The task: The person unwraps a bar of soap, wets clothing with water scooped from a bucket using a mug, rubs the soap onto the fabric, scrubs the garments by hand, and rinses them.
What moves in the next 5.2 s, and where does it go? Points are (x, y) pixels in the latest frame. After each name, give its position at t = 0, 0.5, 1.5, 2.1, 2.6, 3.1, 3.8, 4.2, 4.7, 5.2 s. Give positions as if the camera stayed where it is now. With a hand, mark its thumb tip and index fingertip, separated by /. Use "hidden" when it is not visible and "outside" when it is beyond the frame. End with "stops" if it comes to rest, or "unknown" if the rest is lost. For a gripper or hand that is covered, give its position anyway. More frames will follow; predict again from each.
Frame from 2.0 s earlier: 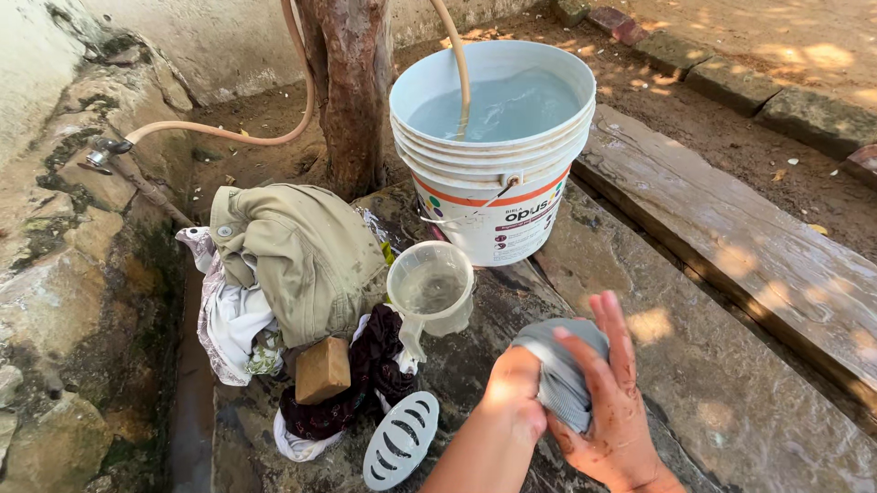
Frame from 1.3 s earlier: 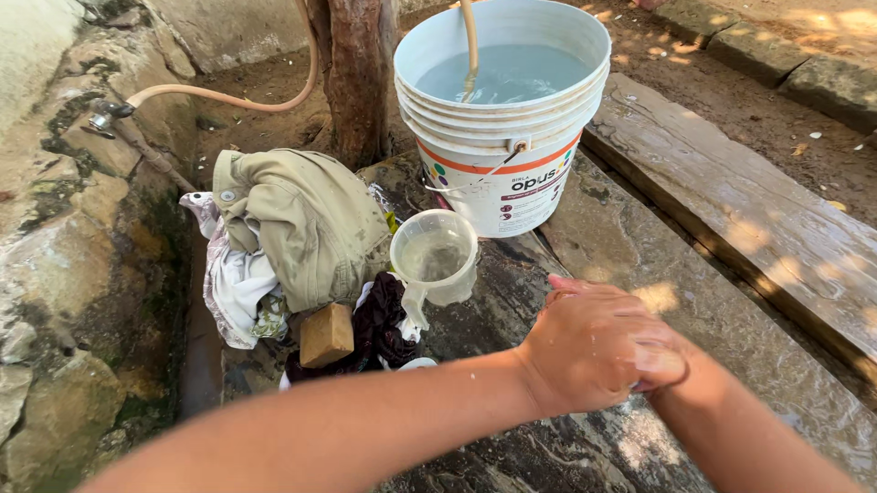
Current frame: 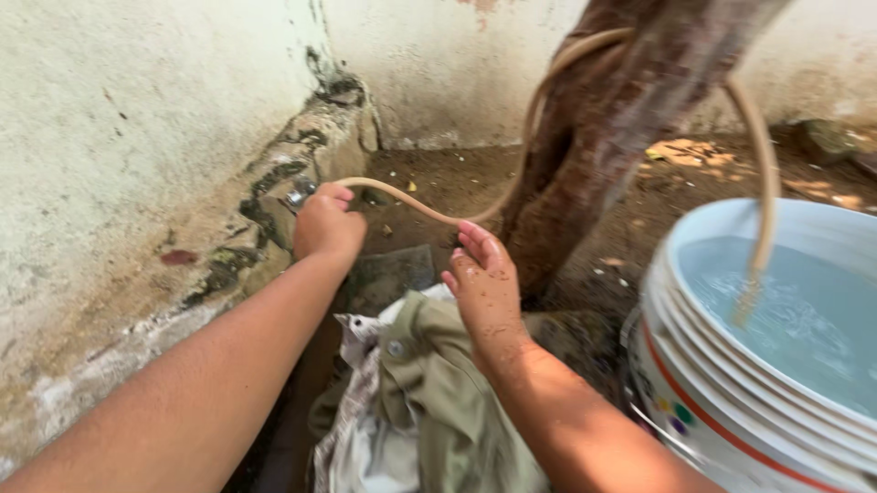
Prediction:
metal tap handle: (296, 197) (297, 176) (296, 179) (306, 200) stops
left hand: (354, 217)/(352, 200) (304, 214)/(313, 195) (293, 189)/(293, 183) (396, 194)/(375, 172) outside outside outside outside outside (765, 269)/(755, 240)
right hand: (457, 255)/(460, 226) (398, 230)/(421, 202) (426, 233)/(426, 222) (537, 208)/(518, 190) outside outside outside outside outside outside

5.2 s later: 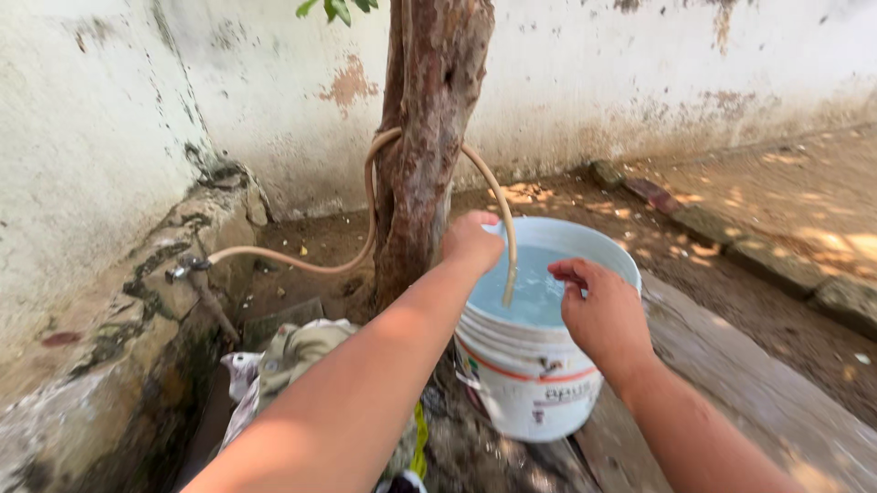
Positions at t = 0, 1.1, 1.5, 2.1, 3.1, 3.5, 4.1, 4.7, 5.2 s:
beige rubber hose: (499, 194) (531, 150) (505, 165) stops
left hand: (501, 245)/(497, 228) (550, 180)/(554, 167) (524, 231)/(516, 227) outside outside outside outside outside outside
right hand: (572, 295)/(558, 281) (623, 255)/(650, 212) (609, 261)/(621, 217) (608, 409)/(593, 368) outside outside outside outside/(611, 483) (641, 452)/(621, 413)

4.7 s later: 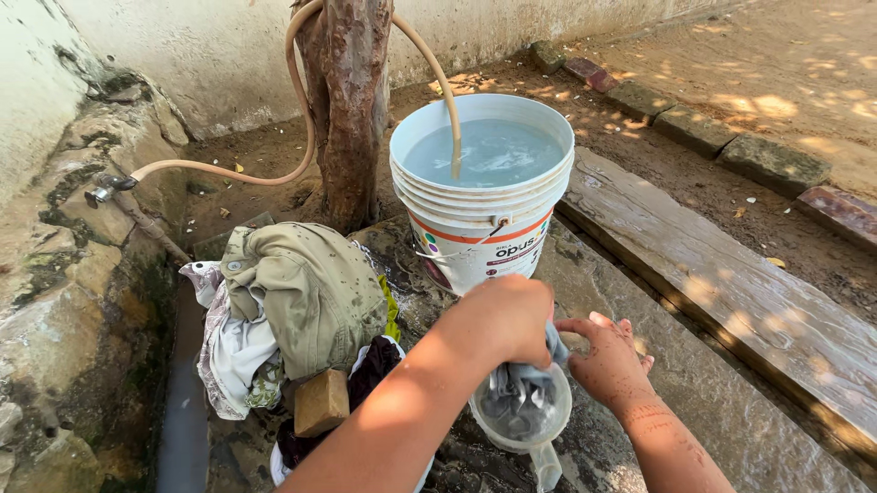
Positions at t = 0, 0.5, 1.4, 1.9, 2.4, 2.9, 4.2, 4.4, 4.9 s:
grey cloth garment: (523, 383) (529, 393) (503, 198) (495, 144) (503, 60) (500, 197) (480, 129) (473, 69) (522, 63)
left hand: (537, 364)/(533, 329) (538, 400)/(536, 371) (508, 192)/(500, 187) (501, 125)/(489, 108) outside (499, 194)/(502, 189) (494, 64)/(486, 60) outside (483, 200)/(480, 200)
right hand: (569, 362)/(556, 327) (578, 295)/(561, 268) (529, 166)/(534, 141) (518, 158)/(523, 143) (529, 159)/(542, 103) (524, 162)/(542, 113) (520, 165)/(534, 111) (519, 165)/(533, 109) (522, 155)/(533, 103)

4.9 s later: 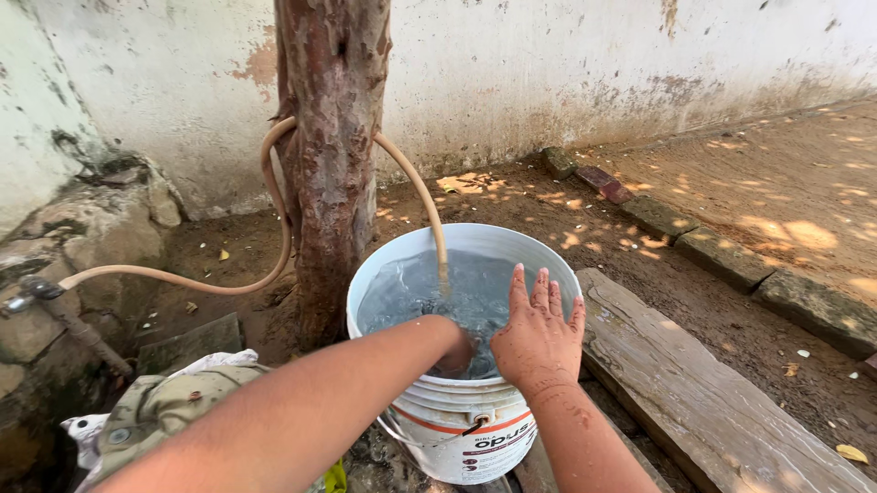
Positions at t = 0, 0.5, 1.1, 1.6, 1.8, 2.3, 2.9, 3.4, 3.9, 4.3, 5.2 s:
grey cloth garment: (503, 242) (588, 271) outside outside outside outside outside outside outside outside outside
translucent plastic mug: hidden hidden outside outside outside outside outside outside outside outside (577, 242)
left hand: (466, 350)/(465, 346) (579, 159)/(606, 129) outside outside outside outside outside outside outside outside (588, 286)/(570, 255)
right hand: (509, 322)/(524, 263) (534, 324)/(566, 284) outside outside outside outside outside outside outside outside outside

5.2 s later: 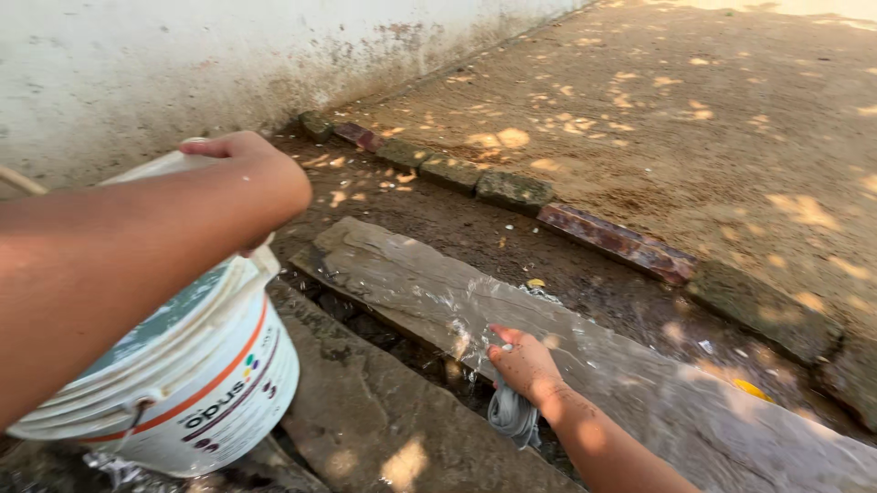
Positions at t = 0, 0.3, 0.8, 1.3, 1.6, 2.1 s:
grey cloth garment: (513, 408) (429, 381) (435, 390) (519, 389) (557, 388) (534, 366)
translucent plastic mug: (185, 185) (92, 281) (103, 241) (489, 421) (494, 302) (295, 200)
left hand: (245, 226)/(220, 202) (148, 329)/(159, 313) (134, 239)/(94, 239) (483, 366)/(442, 379) (462, 258)/(452, 294) (332, 222)/(306, 229)
right hand: (488, 351)/(490, 328) (400, 324)/(405, 296) (400, 329)/(400, 300) (525, 350)/(516, 314) (537, 355)/(532, 335) (517, 307)/(510, 305)

